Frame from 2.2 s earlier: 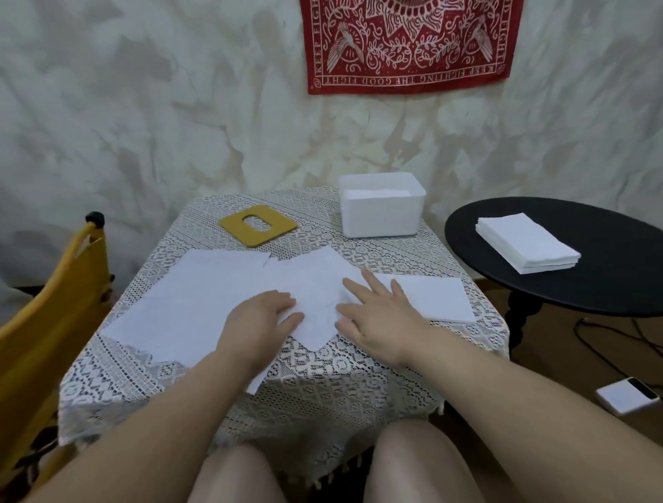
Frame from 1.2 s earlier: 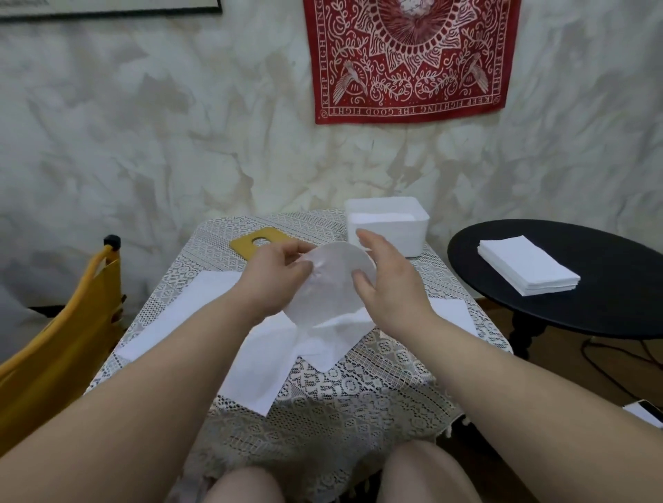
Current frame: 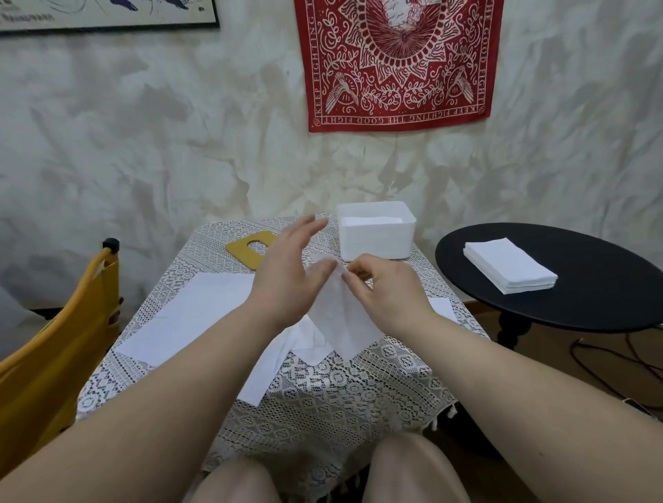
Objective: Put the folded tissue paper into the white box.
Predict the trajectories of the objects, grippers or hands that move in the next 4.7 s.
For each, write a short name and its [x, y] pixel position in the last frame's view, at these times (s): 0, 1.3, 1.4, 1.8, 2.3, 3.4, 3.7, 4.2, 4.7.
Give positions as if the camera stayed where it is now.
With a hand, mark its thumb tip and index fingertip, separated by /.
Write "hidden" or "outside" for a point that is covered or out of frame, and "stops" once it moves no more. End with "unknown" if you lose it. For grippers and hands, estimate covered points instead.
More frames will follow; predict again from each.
white tissue sheet: [342, 311] [362, 297] [367, 295] [417, 249] [425, 310] [424, 311] stops
left hand: [330, 258]/[329, 223] [315, 271]/[318, 272] [321, 271]/[325, 270] [370, 258]/[373, 252] [375, 323]/[378, 319] [374, 320]/[380, 307] [372, 322]/[379, 307] [375, 321]/[380, 305] [301, 344]/[287, 299]
right hand: [341, 270]/[345, 275] [394, 276]/[388, 281] [401, 275]/[400, 278] [455, 258]/[447, 259] [448, 330]/[443, 328] [434, 313]/[433, 297] [418, 328]/[419, 300] [412, 335]/[421, 302] [339, 339]/[345, 300]

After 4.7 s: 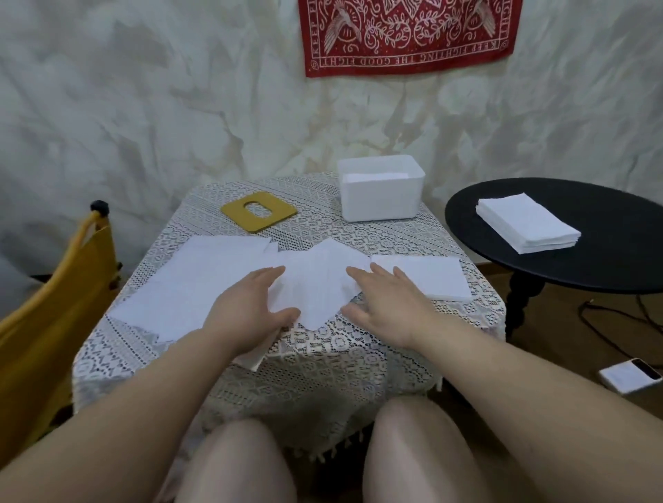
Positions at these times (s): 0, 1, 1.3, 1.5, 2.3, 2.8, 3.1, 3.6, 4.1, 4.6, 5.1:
white tissue sheet: [290, 290] [268, 291] [285, 255] [285, 245] [314, 251] [319, 262] [318, 268] [322, 259] [414, 197] [425, 266] [425, 273]
left hand: [300, 308]/[284, 262] [263, 264]/[256, 285] [278, 197]/[284, 214] [257, 185]/[256, 208] [282, 267]/[252, 205] [287, 268]/[288, 230] [280, 255]/[286, 251] [282, 240]/[282, 242] [365, 200]/[370, 197] [376, 280]/[380, 281] [387, 292]/[374, 274]
right hand: [341, 303]/[347, 262] [311, 275]/[305, 259] [339, 243]/[345, 202] [342, 240]/[362, 197] [354, 232]/[361, 216] [363, 237]/[355, 224] [358, 247]/[346, 235] [362, 237]/[360, 237] [467, 196]/[459, 195] [465, 287]/[457, 283] [451, 294]/[458, 279]

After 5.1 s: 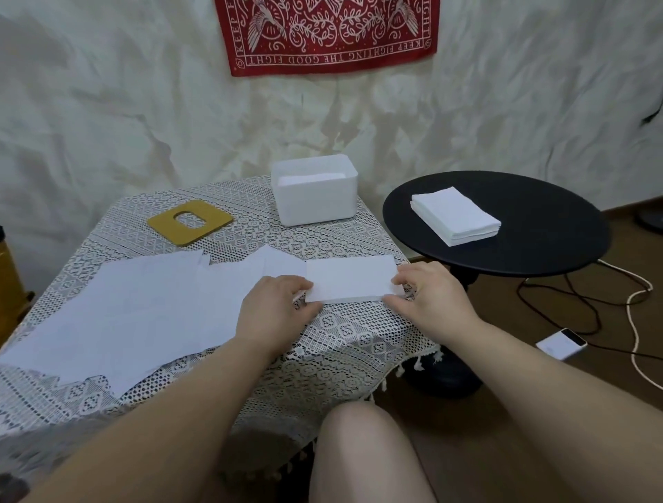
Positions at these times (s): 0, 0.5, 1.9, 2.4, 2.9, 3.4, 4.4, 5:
white tissue sheet: hidden hidden hidden [250, 298] [227, 309] [214, 299] [250, 281] [307, 270]
left hand: [322, 298]/[309, 280] [318, 296]/[307, 282] [321, 295]/[324, 273] [240, 304]/[239, 285] [228, 350]/[214, 313] [182, 282]/[192, 278] [213, 242]/[214, 242] [255, 244]/[257, 246]
right hand: [384, 294]/[391, 277] [384, 293]/[396, 273] [347, 311]/[360, 268] [287, 303]/[292, 266] [237, 339]/[252, 313] [249, 256]/[261, 261] [254, 260]/[257, 262] [350, 242]/[351, 246]

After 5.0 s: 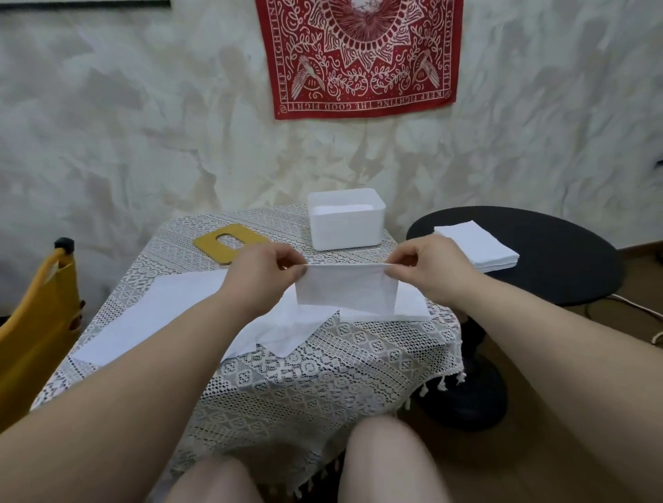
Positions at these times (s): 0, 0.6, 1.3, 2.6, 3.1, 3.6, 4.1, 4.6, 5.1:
white tissue sheet: [346, 288] [384, 289] [387, 296] [385, 295] [380, 299] stops
left hand: [302, 264]/[304, 266] [342, 306]/[346, 305] [346, 308]/[338, 299] [344, 310]/[345, 309] [341, 307]/[350, 295] [353, 315]/[361, 298] [356, 324]/[353, 293] [258, 333]/[245, 304] [241, 313]/[236, 336]
right hand: [385, 266]/[385, 269] [424, 304]/[421, 303] [413, 315]/[421, 304] [413, 315]/[422, 311] [400, 296]/[399, 278] [374, 332]/[385, 292] [374, 326]/[389, 291] [286, 335]/[293, 298] [266, 348]/[267, 320]

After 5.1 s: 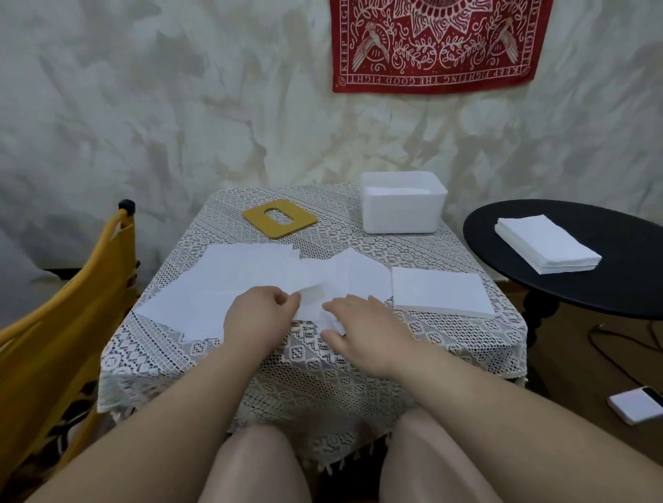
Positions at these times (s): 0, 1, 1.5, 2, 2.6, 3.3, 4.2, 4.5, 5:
white tissue sheet: [313, 296] [307, 269] [291, 275] [312, 279] [336, 279] [374, 291] [440, 285] stops
left hand: [295, 289]/[289, 310] [290, 249]/[306, 245] [281, 248]/[281, 225] [310, 255]/[305, 231] [298, 250]/[300, 252] [332, 258]/[332, 256] [402, 297]/[404, 293] [406, 301]/[404, 292] [410, 301]/[392, 283]
right hand: [320, 326]/[321, 298] [342, 285]/[365, 228] [316, 277]/[319, 264] [346, 265]/[344, 269] [368, 259]/[369, 261] [420, 263]/[422, 263] [488, 309]/[483, 305] [485, 314]/[482, 310] [469, 312]/[481, 285]

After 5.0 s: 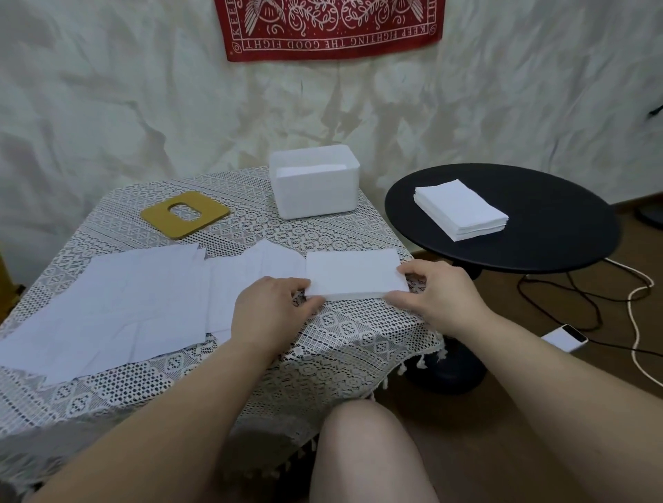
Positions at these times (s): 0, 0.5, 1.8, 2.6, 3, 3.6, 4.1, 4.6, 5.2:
white tissue sheet: hidden hidden hidden [154, 293] [154, 293] [154, 293] [154, 284] [160, 282] [179, 280]
left hand: [323, 291]/[306, 273] [322, 293]/[309, 275] [314, 287]/[321, 266] [229, 285]/[226, 251] [115, 300]/[108, 278] [123, 303]/[114, 289] [117, 303]/[112, 287] [90, 266]/[86, 262] [138, 279]/[131, 260]
right hand: [383, 294]/[397, 262] [390, 293]/[399, 269] [343, 304]/[360, 258] [236, 297]/[242, 256] [165, 300]/[172, 270] [166, 292]/[185, 302] [185, 274]/[190, 280] [206, 275]/[210, 253] [196, 290]/[203, 244]

